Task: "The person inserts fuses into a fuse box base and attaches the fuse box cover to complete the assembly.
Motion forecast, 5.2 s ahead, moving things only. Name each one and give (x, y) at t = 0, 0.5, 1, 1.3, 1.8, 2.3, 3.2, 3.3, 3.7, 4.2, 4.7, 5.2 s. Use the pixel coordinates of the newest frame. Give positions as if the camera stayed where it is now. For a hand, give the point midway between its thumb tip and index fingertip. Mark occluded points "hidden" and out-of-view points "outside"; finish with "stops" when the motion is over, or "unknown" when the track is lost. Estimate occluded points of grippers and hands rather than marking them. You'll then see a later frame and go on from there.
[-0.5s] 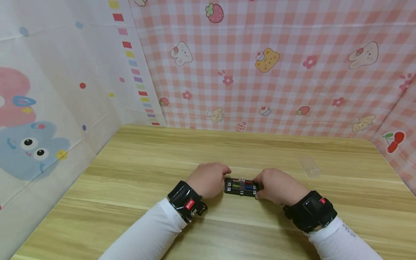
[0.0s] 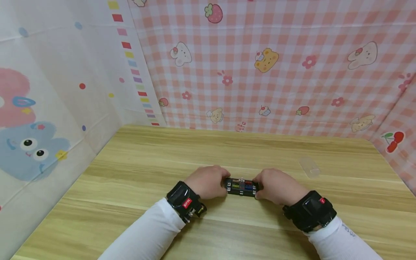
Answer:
clear plastic fuse box cover: (309, 167) (309, 167) (309, 167) (309, 167) (309, 167) (305, 164) (304, 164) (304, 164) (301, 162) (297, 160) (289, 157) (276, 160)
right hand: (250, 190) (250, 190) (261, 174) (281, 158) (301, 156) (303, 161) (305, 160) (305, 160) (303, 157) (295, 154) (285, 153) (273, 157)

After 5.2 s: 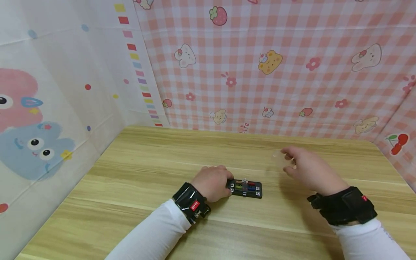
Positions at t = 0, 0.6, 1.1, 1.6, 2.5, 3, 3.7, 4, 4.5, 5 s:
clear plastic fuse box cover: (280, 160) (268, 163) (258, 171) (250, 176) (245, 181) (244, 183) stops
right hand: (277, 158) (266, 164) (256, 169) (249, 175) (244, 180) (243, 182) stops

